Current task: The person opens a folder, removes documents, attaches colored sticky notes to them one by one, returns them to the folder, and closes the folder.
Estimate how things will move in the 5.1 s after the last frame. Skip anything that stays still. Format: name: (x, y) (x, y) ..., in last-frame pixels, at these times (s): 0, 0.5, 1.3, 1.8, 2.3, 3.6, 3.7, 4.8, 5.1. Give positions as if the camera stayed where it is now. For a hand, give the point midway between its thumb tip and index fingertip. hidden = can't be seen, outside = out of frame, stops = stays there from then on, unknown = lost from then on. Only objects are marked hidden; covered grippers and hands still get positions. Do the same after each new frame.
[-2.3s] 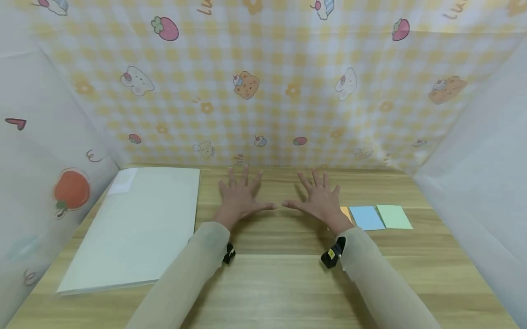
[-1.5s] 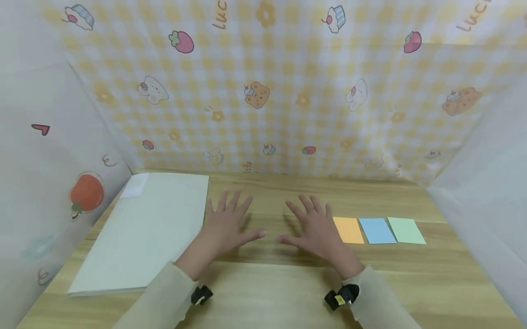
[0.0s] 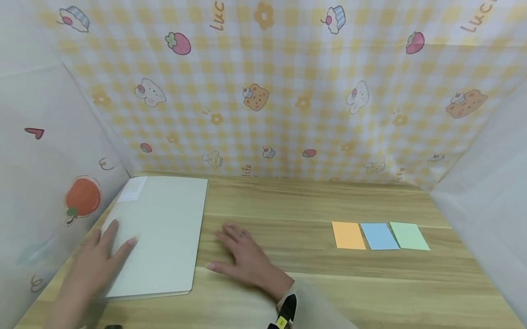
pale cream folder: (146, 235) (147, 235) (151, 238) (164, 240) (184, 242) (236, 238) (240, 238) (269, 233) (273, 233)
left hand: (116, 230) (122, 233) (128, 237) (142, 241) (163, 242) (219, 241) (222, 241) (261, 242) (269, 244)
right hand: (209, 249) (192, 248) (174, 268) (188, 272) (210, 275) (263, 274) (266, 274) (293, 259) (300, 256)

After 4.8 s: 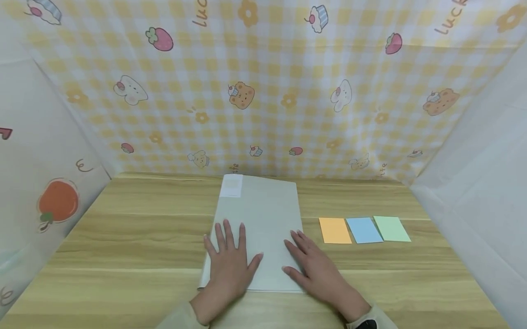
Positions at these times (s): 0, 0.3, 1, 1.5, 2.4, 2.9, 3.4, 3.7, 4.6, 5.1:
pale cream folder: (257, 232) (261, 231) (264, 231) (265, 231) (267, 232) (266, 230) (262, 229) (255, 226) (219, 227) (216, 225)
left hand: (249, 241) (258, 243) (269, 260) (271, 271) (270, 269) (264, 258) (247, 251) (233, 247) (160, 245) (176, 246)
right hand: (282, 256) (288, 253) (291, 252) (292, 252) (314, 235) (300, 245) (291, 261) stops

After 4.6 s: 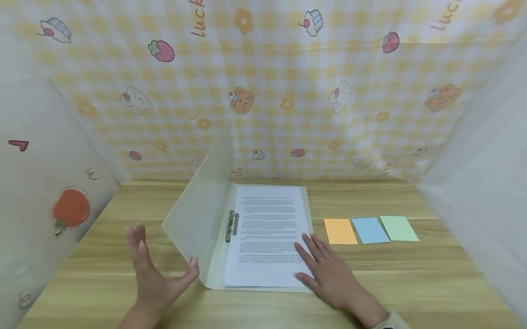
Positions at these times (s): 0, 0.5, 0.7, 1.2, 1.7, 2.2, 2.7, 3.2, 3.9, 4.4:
left hand: (164, 247) (178, 247) (183, 238) (164, 237) (157, 240) (157, 242) (159, 247) (183, 243) (209, 249) (228, 247)

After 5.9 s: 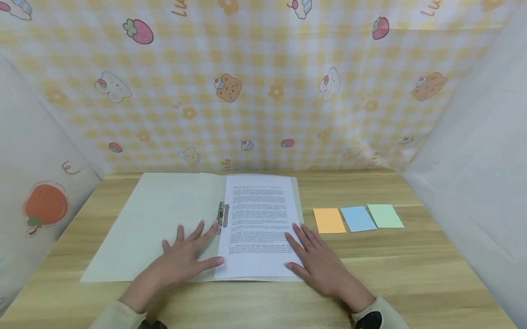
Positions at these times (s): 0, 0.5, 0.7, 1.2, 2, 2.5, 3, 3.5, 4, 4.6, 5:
pale cream folder: (205, 225) (203, 225) (200, 223) (200, 223) (200, 222) (200, 221) (201, 220) (202, 219) (189, 223) (164, 224) (145, 224)
left hand: (216, 241) (211, 228) (211, 222) (213, 205) (219, 195) (218, 195) (212, 219) (210, 251) (201, 254) (183, 257) (162, 260)

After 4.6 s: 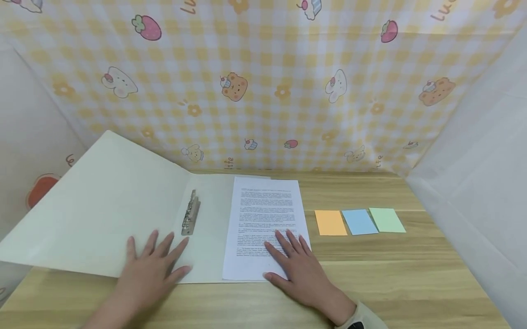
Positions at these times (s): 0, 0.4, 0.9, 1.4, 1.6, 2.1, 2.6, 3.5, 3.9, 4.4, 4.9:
pale cream folder: (167, 221) (148, 221) (128, 221) (115, 218) stops
orange sticky note pad: (331, 222) (331, 222) (331, 222) (331, 222) (331, 222) (331, 222) (328, 222) (330, 223) (332, 223) (331, 230) (311, 244)
left hand: (185, 255) (164, 257) (136, 258) (121, 256) (124, 254) (155, 246) (225, 238) (235, 239) unknown

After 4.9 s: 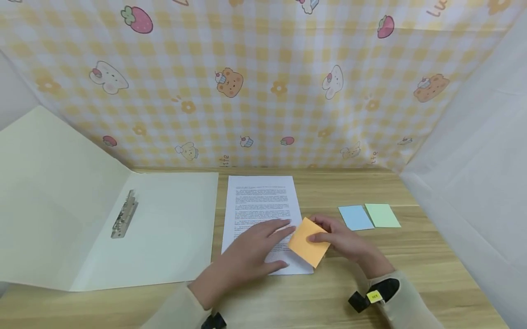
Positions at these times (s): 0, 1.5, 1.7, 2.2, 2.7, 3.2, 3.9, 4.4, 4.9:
orange sticky note pad: (310, 242) (298, 243) (297, 244) (299, 244) (301, 249) (301, 252) (310, 247) (320, 224) (322, 225)
single orange sticky note: hidden hidden hidden hidden (295, 230) (289, 224) (277, 210) (268, 206) (265, 209)
left hand: (288, 248) (297, 247) (297, 250) (294, 247) (288, 234) (281, 227) (268, 215) (260, 213) (256, 215)
right hand: (304, 237) (294, 224) (294, 226) (295, 225) (292, 235) (283, 243) (294, 247) (311, 225) (319, 224)

